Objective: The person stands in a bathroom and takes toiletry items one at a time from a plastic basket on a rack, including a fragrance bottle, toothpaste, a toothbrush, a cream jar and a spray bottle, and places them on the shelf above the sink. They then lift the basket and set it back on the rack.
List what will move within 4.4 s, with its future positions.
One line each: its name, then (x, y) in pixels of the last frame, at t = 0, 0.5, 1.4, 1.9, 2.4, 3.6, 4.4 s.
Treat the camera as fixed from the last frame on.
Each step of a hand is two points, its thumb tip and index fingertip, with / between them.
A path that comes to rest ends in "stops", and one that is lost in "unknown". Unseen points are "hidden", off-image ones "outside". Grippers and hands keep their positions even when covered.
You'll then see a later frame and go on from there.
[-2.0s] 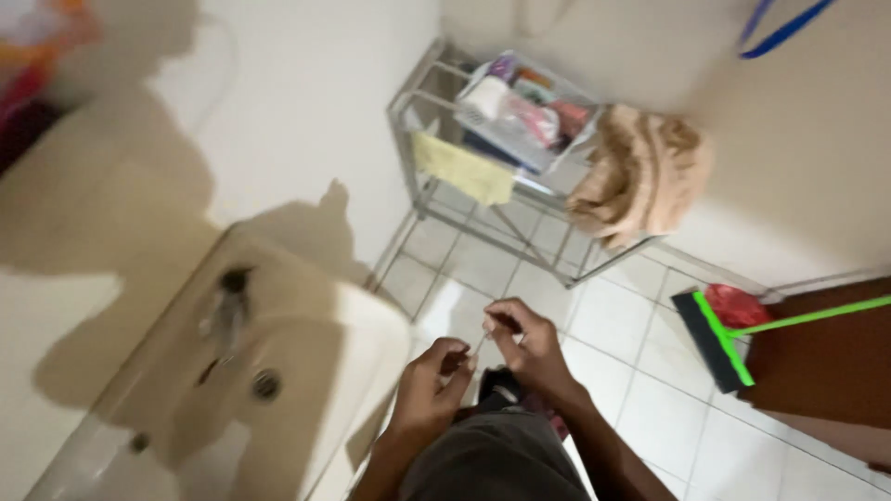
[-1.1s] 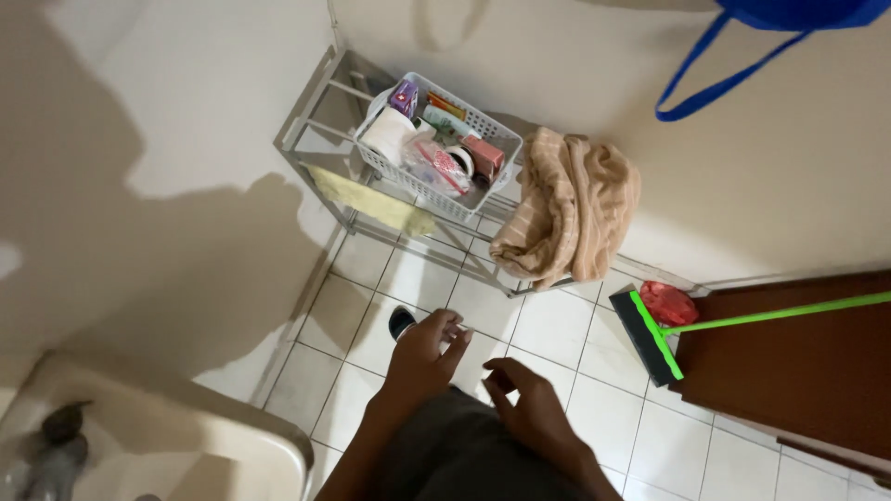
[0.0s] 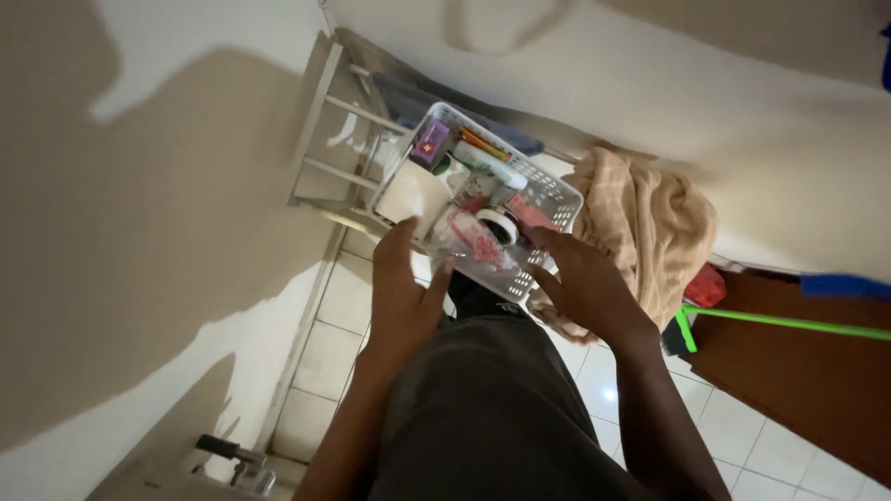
pale green milk cleanser bottle: (490, 166) (490, 166) (490, 166) (472, 152) (479, 157) (498, 133) (410, 417)
left hand: (447, 265)/(412, 220) (500, 255)/(487, 207) (485, 236)/(476, 214) (482, 236)/(474, 202) (493, 224)/(485, 215) (427, 247)/(423, 235) (393, 483)/(397, 465)
right hand: (528, 269)/(531, 231) (530, 205)/(520, 175) (469, 214)/(483, 192) (483, 177)/(491, 138) (505, 171)/(497, 145) (498, 125)/(498, 116) (404, 427)/(390, 397)

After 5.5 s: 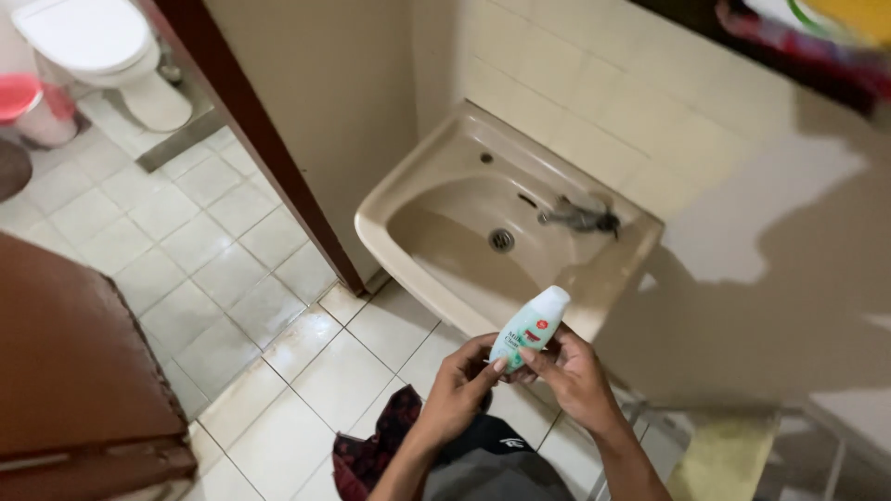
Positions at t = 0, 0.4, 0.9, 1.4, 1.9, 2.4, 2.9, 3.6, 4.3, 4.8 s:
pale green milk cleanser bottle: (529, 330) (520, 216) (626, 43) outside outside outside outside hidden hidden hidden
left hand: (502, 361)/(509, 341) (489, 254)/(487, 228) (497, 111)/(510, 48) (523, 42)/outside (521, 43)/outside (498, 55)/outside (503, 167)/(509, 174) (572, 425)/(583, 423) outside outside
right hand: (526, 352)/(523, 336) (515, 230)/(513, 215) (586, 59)/(601, 34) outside outside outside (571, 144)/(596, 116) (592, 475)/(595, 470) outside outside

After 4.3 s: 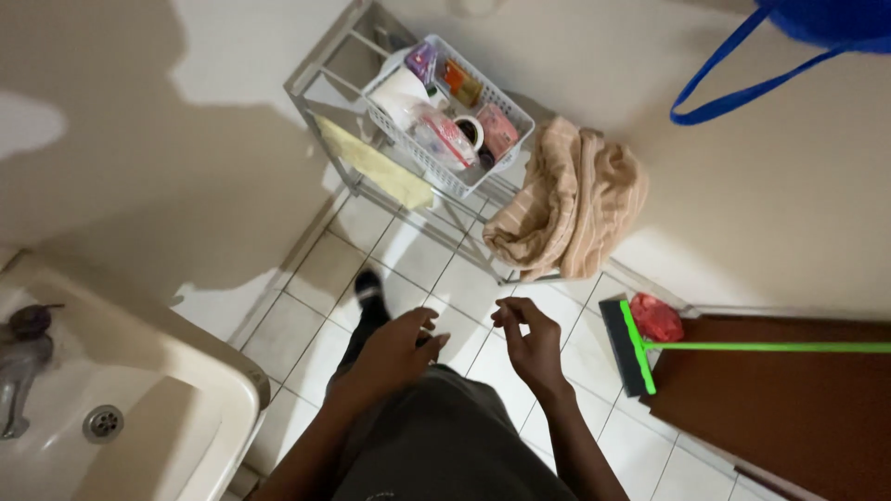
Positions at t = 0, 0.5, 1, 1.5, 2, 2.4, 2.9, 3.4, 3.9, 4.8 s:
white cream jar with black label: (468, 134) (468, 134) (468, 134) (466, 126) (476, 141) (526, 160) (487, 168) (421, 209) (334, 320) (115, 444)
left hand: (446, 339)/(434, 318) (453, 199)/(446, 190) (440, 94)/(444, 69) (444, 136)/(446, 98) (453, 141)/(445, 102) (472, 124)/(466, 96) (503, 138)/(480, 111) (440, 213)/(385, 174) (344, 376)/(252, 369) outside
right hand: (499, 311)/(499, 304) (493, 235)/(495, 224) (506, 123)/(508, 112) (474, 111)/(480, 87) (478, 121)/(487, 105) (542, 132)/(541, 139) (508, 146)/(502, 149) (437, 184)/(427, 181) (350, 366)/(325, 324) outside

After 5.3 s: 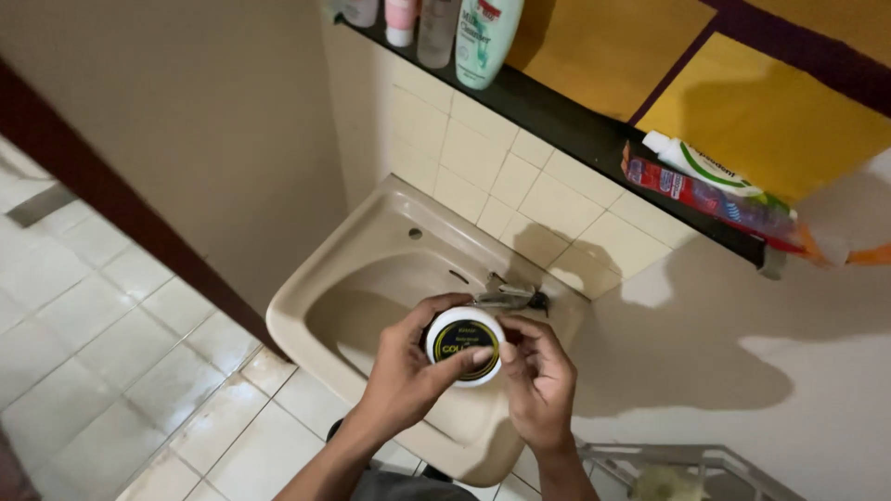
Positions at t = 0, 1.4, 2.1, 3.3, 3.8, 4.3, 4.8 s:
white cream jar with black label: (465, 347) (531, 143) (541, 116) (545, 116) (545, 116) hidden hidden
left hand: (482, 354)/(467, 299) (486, 213)/(469, 103) (484, 226)/(483, 128) (384, 350)/(390, 344) (393, 351)/(399, 342) (393, 369)/(397, 362) (427, 407)/(429, 401)
right hand: (501, 351)/(506, 321) (494, 171)/(556, 109) (510, 141)/(535, 99) (445, 385)/(452, 376) (383, 410)/(400, 399) (383, 438)/(410, 416) outside/(437, 489)

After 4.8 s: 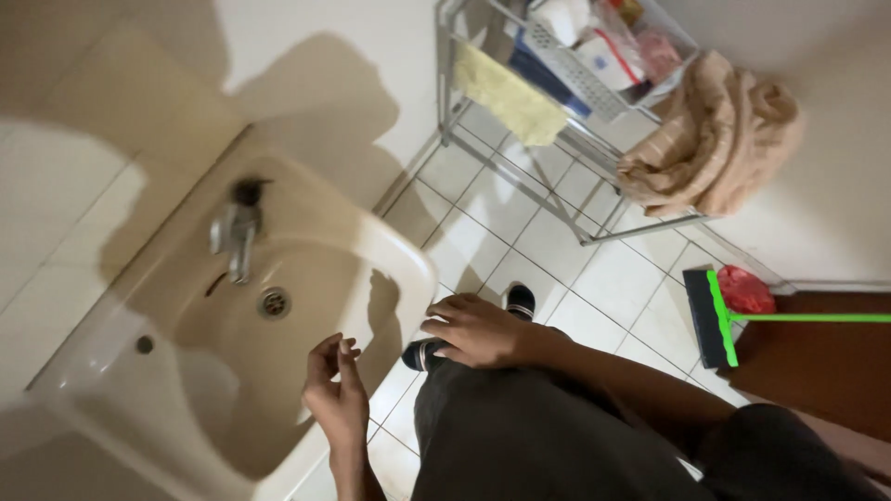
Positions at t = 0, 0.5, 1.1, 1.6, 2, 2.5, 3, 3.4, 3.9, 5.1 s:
white plastic basket: (610, 49) (610, 49) (610, 49) (610, 49) (610, 49) (607, 37) (604, 42) (585, 62) (544, 117) (505, 240)
left hand: (342, 346)/(340, 339) (529, 251)/(518, 250) (608, 193)/(591, 186) (620, 54)/(608, 49) (644, 5)/outside (640, 66)/(620, 25) (640, 74)/(617, 36) (630, 93)/(599, 63) (609, 142)/(563, 122) (538, 273)/(519, 248)
right hand: (441, 357)/(425, 328) (569, 296)/(559, 262) (638, 225)/(632, 202) (639, 155)/(639, 139) (670, 110)/(675, 105) (676, 82)/(682, 81) (651, 87)/(641, 98) (648, 105)/(642, 111) (620, 129)/(617, 138) (564, 227)/(564, 229)

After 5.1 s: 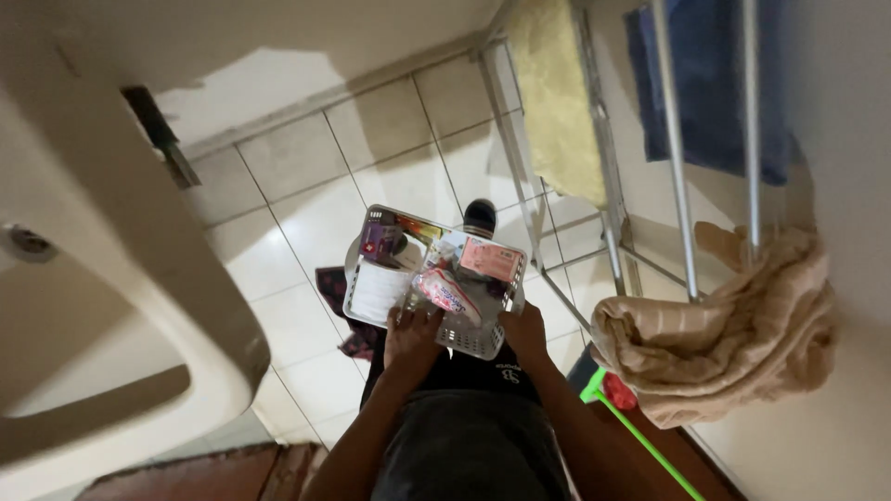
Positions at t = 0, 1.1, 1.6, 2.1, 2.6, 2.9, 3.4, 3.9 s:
white plastic basket: (434, 281) (439, 204) (433, 187) (447, 169) (439, 160) (433, 154) (424, 144) (424, 144)
left hand: (440, 348)/(439, 307) (457, 242)/(449, 222) (438, 211)/(438, 193) unknown
right hand: (504, 314)/(504, 309) (484, 218)/(483, 212) (467, 187)/(469, 181) (463, 156)/(471, 155) (456, 142)/(451, 149) (464, 149)/(458, 153) (471, 234)/(475, 230) (463, 242)/(462, 238)

